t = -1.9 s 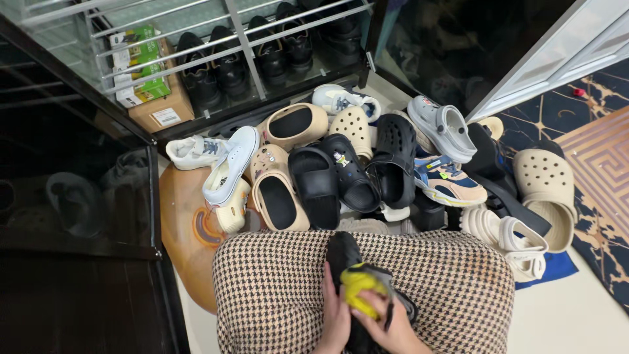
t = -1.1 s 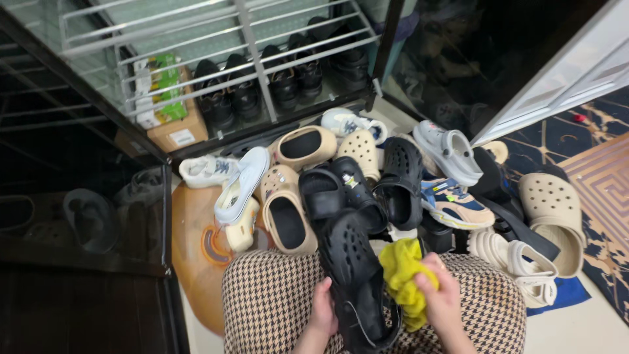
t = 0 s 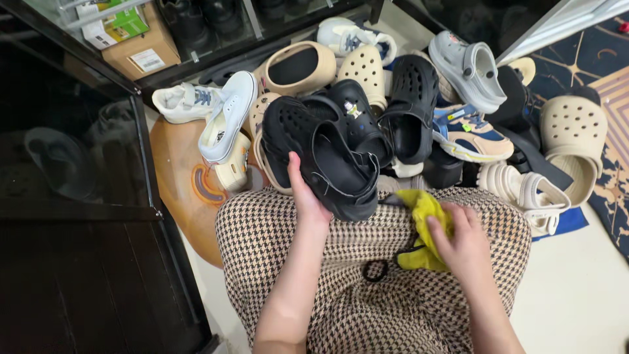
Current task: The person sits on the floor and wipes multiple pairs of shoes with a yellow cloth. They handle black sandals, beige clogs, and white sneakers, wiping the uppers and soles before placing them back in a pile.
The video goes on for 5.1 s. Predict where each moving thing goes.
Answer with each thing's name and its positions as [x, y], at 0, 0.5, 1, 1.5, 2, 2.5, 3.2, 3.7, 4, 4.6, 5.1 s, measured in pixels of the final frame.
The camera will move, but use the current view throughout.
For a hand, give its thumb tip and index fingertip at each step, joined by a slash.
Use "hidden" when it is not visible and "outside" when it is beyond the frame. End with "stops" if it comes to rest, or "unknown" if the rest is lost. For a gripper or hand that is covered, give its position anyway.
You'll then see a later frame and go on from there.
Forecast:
yellow and grey cloth: [423, 231] [444, 241] [444, 241] [444, 241] [444, 241] [445, 257] [408, 276] [448, 273] [471, 229] [377, 224] [603, 217]
black clog: [320, 157] [326, 171] [421, 202] [486, 246] [399, 209] [391, 202] [418, 209] [427, 219] [444, 241] [331, 184] [412, 144]
black hair tie: [374, 269] [374, 253] [486, 278] [559, 345] outside outside hidden hidden hidden hidden hidden
left hand: [290, 155]/[321, 143] [298, 163]/[322, 152] [391, 180]/[416, 180] [460, 223]/[473, 227] [365, 190]/[383, 187] [352, 194]/[382, 188] [389, 212]/[390, 183] [404, 219]/[402, 185] [445, 244]/[430, 204] [304, 198]/[319, 183] [386, 143]/[378, 120]
right hand: [435, 223]/[447, 208] [372, 268]/[371, 264] [459, 294]/[467, 286] [512, 343]/[528, 347] [439, 247]/[452, 220] [436, 270]/[447, 243] [420, 258]/[422, 233] [455, 266]/[446, 247] [455, 231]/[467, 208] [397, 222]/[393, 202] outside

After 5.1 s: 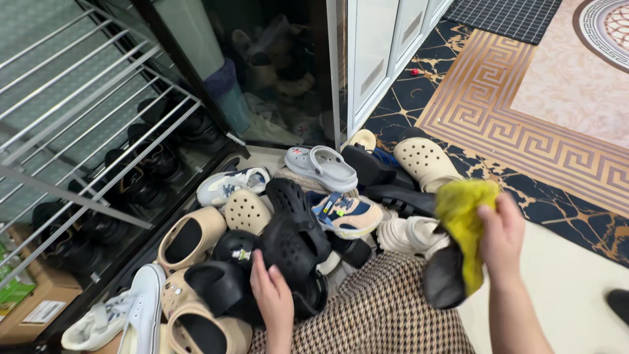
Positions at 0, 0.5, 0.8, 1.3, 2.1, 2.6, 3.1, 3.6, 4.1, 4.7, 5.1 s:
yellow and grey cloth: [459, 239] [428, 193] [500, 146] [454, 267] [419, 250] [384, 340] [323, 328] [440, 324] outside [288, 246] [347, 324]
black clog: [292, 261] [293, 245] [279, 261] stops
black sandal with buckle: [403, 200] [401, 186] [448, 172] [382, 298] [385, 304] [326, 296] [308, 299] [312, 318] [312, 289] [315, 319] [296, 305]
left hand: [274, 268]/[257, 252] [302, 265]/[282, 255] [346, 258]/[330, 240] [376, 320]/[371, 296] [381, 336]/[381, 299] [322, 297]/[347, 287] [302, 314]/[325, 293] [294, 333]/[326, 307] [323, 332]/[329, 291] [280, 311]/[316, 297] [263, 305]/[304, 301]
right hand: [482, 209]/[476, 198] [382, 203]/[387, 185] [477, 156]/[476, 138] [480, 259]/[473, 242] [402, 236]/[394, 222] outside/[365, 334] [344, 347]/[323, 314] [344, 343]/[334, 320] [339, 324]/[340, 312] [298, 275]/[285, 261] outside/[320, 346]

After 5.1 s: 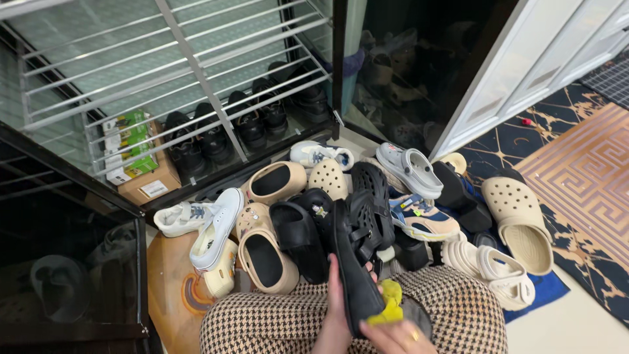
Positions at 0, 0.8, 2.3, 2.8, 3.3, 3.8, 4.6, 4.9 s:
yellow and grey cloth: [395, 308] [376, 309] [375, 282] [434, 326] [411, 270] [425, 288] [460, 209] [466, 225]
black sandal with buckle: [356, 270] [357, 263] [356, 269] [382, 278] [391, 292] [339, 208] [333, 198] [331, 208]
left hand: [328, 257]/[366, 269] [338, 270]/[375, 276] [355, 288]/[377, 285] [363, 296]/[382, 282] [392, 329]/[390, 285] [334, 208]/[329, 198] [327, 220]/[310, 207] [386, 245]/[376, 225]
right hand: [375, 334]/[364, 314] [368, 339]/[378, 307] [376, 253]/[380, 247] [453, 314]/[462, 313] [422, 251]/[406, 227] [443, 256]/[439, 253] [452, 200]/[467, 194] [475, 204]/[483, 209]

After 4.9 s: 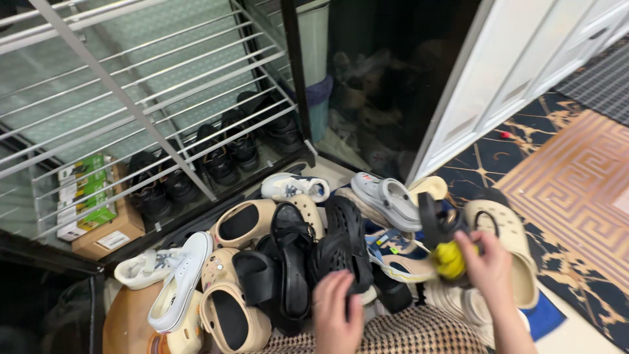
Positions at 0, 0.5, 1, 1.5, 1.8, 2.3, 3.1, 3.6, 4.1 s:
yellow and grey cloth: [451, 260] outside [385, 352] [401, 329] outside outside outside outside outside
black strappy heeled sandal: [442, 231] [397, 332] [365, 319] [388, 331] [385, 325] [386, 340] outside outside outside
left hand: [359, 296]/[346, 274] [348, 322]/[358, 293] [334, 323]/[345, 301] [360, 319]/[366, 307] [353, 319]/[356, 298] [355, 326]/[359, 313] outside outside [328, 345]/[327, 322]
right hand: [459, 237]/[469, 241] outside outside [383, 352]/[385, 326] outside outside outside outside outside

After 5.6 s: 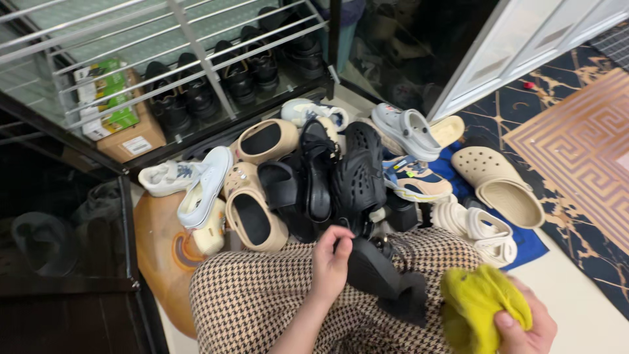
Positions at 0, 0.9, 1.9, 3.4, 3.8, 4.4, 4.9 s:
yellow and grey cloth: [482, 308] [471, 297] [401, 293] [376, 284] [416, 271] [500, 252] [460, 256]
black strappy heeled sandal: [383, 278] [374, 266] [367, 262] [370, 322] [399, 302] [392, 177] [366, 175]
left hand: [350, 237]/[353, 239] [305, 229]/[327, 226] [345, 236]/[352, 221] [353, 247]/[376, 254] [392, 323]/[378, 282] [368, 133]/[358, 134] [344, 127]/[334, 120]
right hand: [502, 319]/[500, 289] [486, 290]/[484, 275] [386, 323]/[384, 298] [387, 323]/[382, 290] [429, 260]/[416, 256] [500, 225]/[500, 218] [389, 230]/[413, 197]

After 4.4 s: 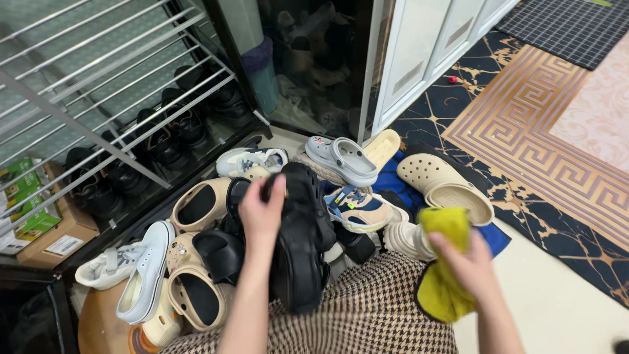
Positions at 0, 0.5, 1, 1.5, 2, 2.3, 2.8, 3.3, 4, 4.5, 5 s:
yellow and grey cloth: [444, 264] [417, 267] [430, 296] [429, 342] [404, 290] [424, 285] [402, 323] [388, 328] [412, 310] [419, 321] [420, 289]
black strappy heeled sandal: [295, 241] [284, 231] [242, 287] stops
black strappy heeled sandal: [357, 244] [361, 226] [363, 231] [387, 291] [393, 317] [390, 306] [362, 293] [371, 288] [385, 304] [388, 296] [413, 308]
left hand: [281, 180]/[275, 181] [263, 173]/[254, 166] [290, 277]/[289, 272] [375, 288]/[362, 270] [394, 312]/[361, 287] [383, 305]/[356, 284] [350, 296]/[349, 278] [360, 293]/[346, 275] [385, 309]/[350, 277] [411, 332]/[355, 278] outside/[379, 279]
right hand: [436, 237]/[437, 226] [346, 257]/[360, 217] [367, 242]/[387, 209] outside/[443, 337] [383, 242]/[378, 237] [417, 237]/[400, 236] [394, 347]/[403, 315] [379, 315]/[384, 285] [392, 290]/[408, 280] [396, 301]/[402, 292] [423, 325]/[424, 306]

